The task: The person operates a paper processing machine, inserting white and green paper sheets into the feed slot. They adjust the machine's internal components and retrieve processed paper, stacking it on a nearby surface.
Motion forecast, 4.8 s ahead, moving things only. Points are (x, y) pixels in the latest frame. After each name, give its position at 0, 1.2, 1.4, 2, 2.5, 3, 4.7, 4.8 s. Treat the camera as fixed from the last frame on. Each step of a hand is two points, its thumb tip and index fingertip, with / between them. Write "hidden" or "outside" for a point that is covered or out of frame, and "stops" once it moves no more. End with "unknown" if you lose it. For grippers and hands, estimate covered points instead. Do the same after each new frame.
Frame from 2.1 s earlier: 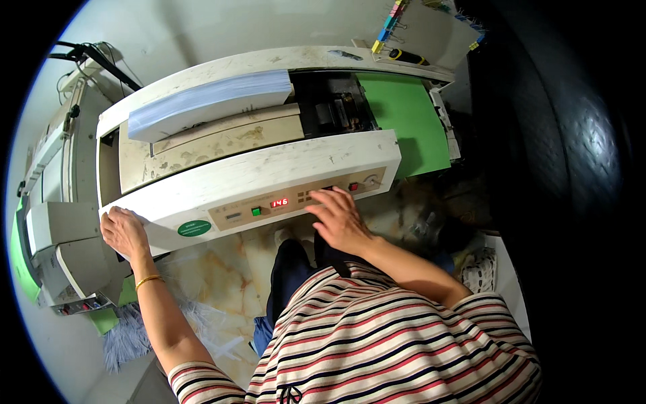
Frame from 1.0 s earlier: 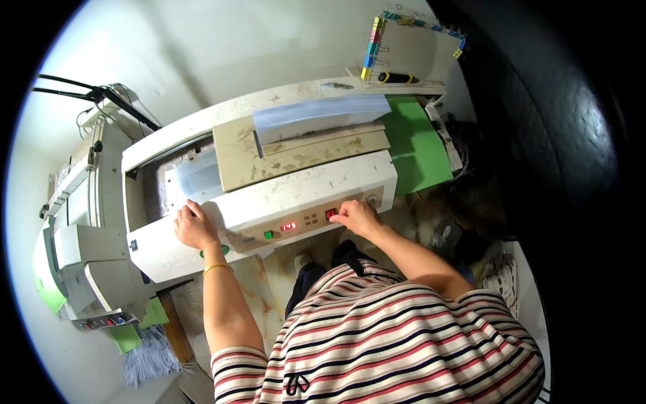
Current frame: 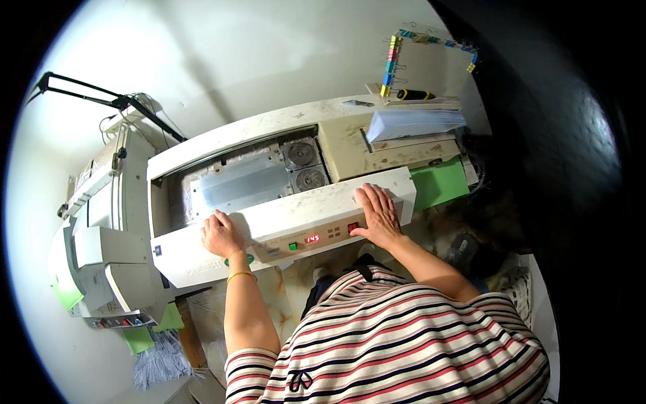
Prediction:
right hand: (352, 232)/(358, 190) (346, 231)/(349, 186) (345, 232)/(348, 186) (346, 233)/(346, 187) (357, 208)/(347, 190) stops

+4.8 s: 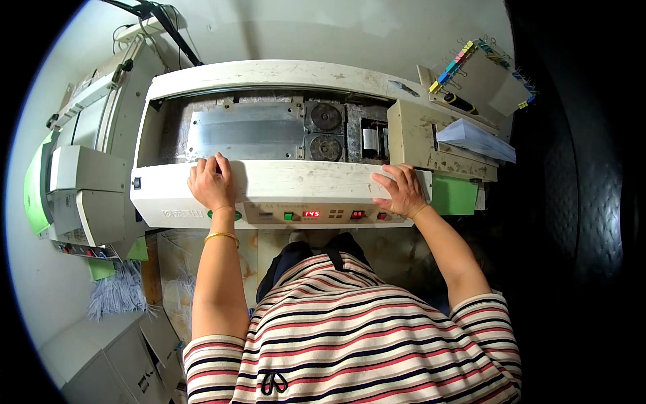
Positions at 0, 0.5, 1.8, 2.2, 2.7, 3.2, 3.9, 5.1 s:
stack of white pages: (474, 139) (474, 139) (474, 139) (474, 139) (474, 139) (471, 140) (474, 150) (477, 161)
left hand: (220, 155)/(220, 168) (220, 154)/(221, 167) (221, 154)/(221, 166) (221, 154)/(220, 167) (218, 155)/(218, 167) (212, 157)/(210, 167) (311, 122)/(311, 119) (465, 147)/(462, 133)
right hand: (376, 198)/(376, 175) (376, 198)/(377, 175) (377, 197)/(377, 174) (377, 198)/(377, 175) (376, 199)/(376, 175) (449, 145)/(460, 110) (503, 161)/(507, 153) (525, 163)/(511, 153)

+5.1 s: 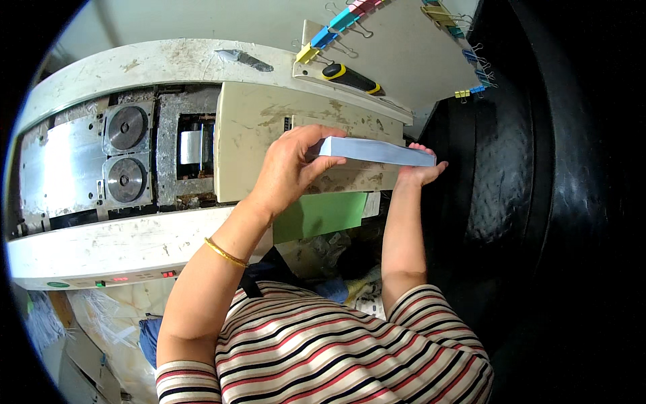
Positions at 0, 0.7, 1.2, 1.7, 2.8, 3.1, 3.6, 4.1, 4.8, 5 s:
stack of white pages: (376, 151) (373, 157) (373, 154) (341, 135) (386, 180) (400, 227) (346, 234) (319, 162) (168, 320) (174, 314)
green cover sheet: (321, 214) (321, 214) (321, 214) (321, 214) (333, 177) (345, 194) (292, 225) (155, 118) (112, 304) (119, 291)
left hand: (337, 163)/(338, 136) (341, 172)/(342, 145) (341, 166)/(343, 142) (269, 157)/(274, 122) (266, 211)/(264, 181) (312, 171)/(320, 175) (231, 169)/(249, 167) (87, 269)/(101, 242) (76, 321)/(71, 301) (75, 307)/(75, 290)
right hand: (447, 167)/(427, 153) (443, 161)/(423, 162) (445, 151)/(436, 144) (375, 156)/(370, 133) (432, 203)/(433, 182) (462, 235)/(457, 213) (448, 250)/(448, 222) (406, 176)/(396, 130) (359, 143)/(303, 131) (365, 130)/(307, 122)

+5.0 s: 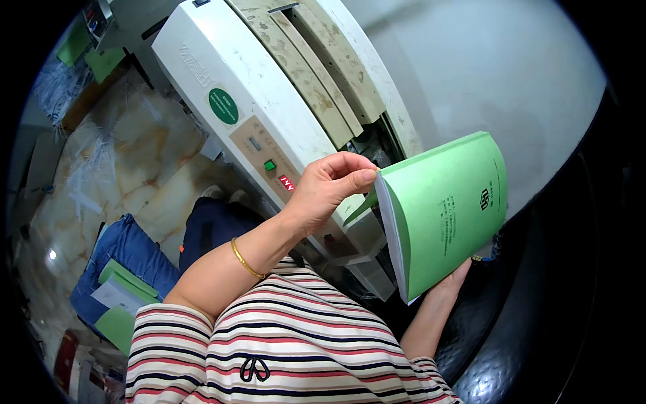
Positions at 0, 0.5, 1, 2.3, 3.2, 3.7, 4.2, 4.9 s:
stack of white pages: (391, 237) (397, 218) (419, 29) (334, 20) (335, 21) (336, 21) (351, 28) (358, 21)
green cover sheet: (442, 212) (444, 191) (409, 21) outside outside outside outside outside
left hand: (371, 172)/(373, 168) (362, 134)/(364, 133) (201, 19)/(201, 17) (206, 12)/(206, 12) (204, 16)/(204, 16) (207, 16)/(206, 15) (203, 24)/(204, 23) (197, 33)/(200, 31)
right hand: (465, 237)/(451, 223) (466, 222)/(453, 207) (463, 105)/(469, 84) (375, 52)/(368, 28) (367, 52)/(366, 30) (369, 53)/(367, 31) (375, 69)/(383, 48) (403, 64)/(401, 45)

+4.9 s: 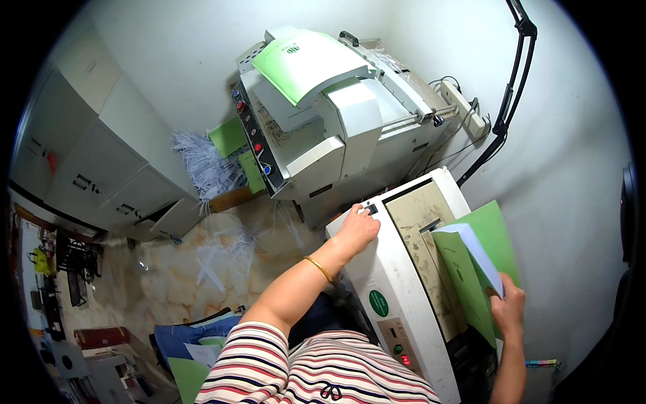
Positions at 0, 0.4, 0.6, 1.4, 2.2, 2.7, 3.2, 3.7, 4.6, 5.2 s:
green cover sheet: (474, 273) (490, 170) (420, 83) (289, 45) (291, 45) (312, 57) (317, 52) (317, 52) hidden hidden
left hand: (364, 231)/(368, 232) (365, 232)/(367, 232) (362, 213)/(363, 209) (277, 66)/(275, 66) (279, 57)/(280, 57) (258, 59)/(262, 60) (277, 93)/(288, 96) (410, 354)/(407, 351) (448, 363)/(440, 366) (449, 373)/(445, 382)
right hand: (498, 291)/(500, 275) (549, 183)/(538, 174) (499, 95)/(485, 93) (358, 49)/(356, 60) (365, 48)/(363, 57) (368, 49)/(365, 63) (439, 232)/(432, 228) (411, 367)/(411, 362) (463, 402)/(465, 400) (465, 373)/(467, 372)

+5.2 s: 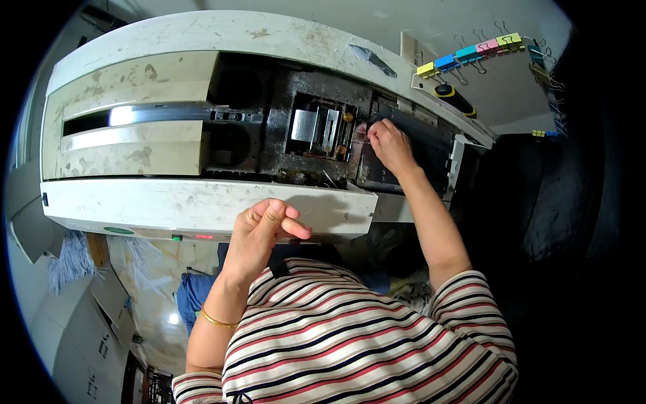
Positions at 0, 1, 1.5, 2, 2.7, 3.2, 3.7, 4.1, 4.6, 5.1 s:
left hand: (278, 201)/(293, 215) (250, 176)/(258, 215) (311, 142)/(308, 143) (311, 112)/(309, 109) (317, 142)/(327, 127) (291, 183)/(311, 167) (293, 190)/(312, 176) (307, 194)/(320, 181) (177, 179)/(164, 161) (66, 180)/(52, 185)
right hand: (371, 135)/(373, 130) (390, 145)/(388, 145) (335, 118)/(341, 112) (360, 130)/(362, 123) (446, 163)/(447, 161) (445, 164)/(445, 168) (424, 155)/(424, 151) (344, 120)/(343, 123) (350, 118)/(344, 111) (337, 115)/(337, 109)

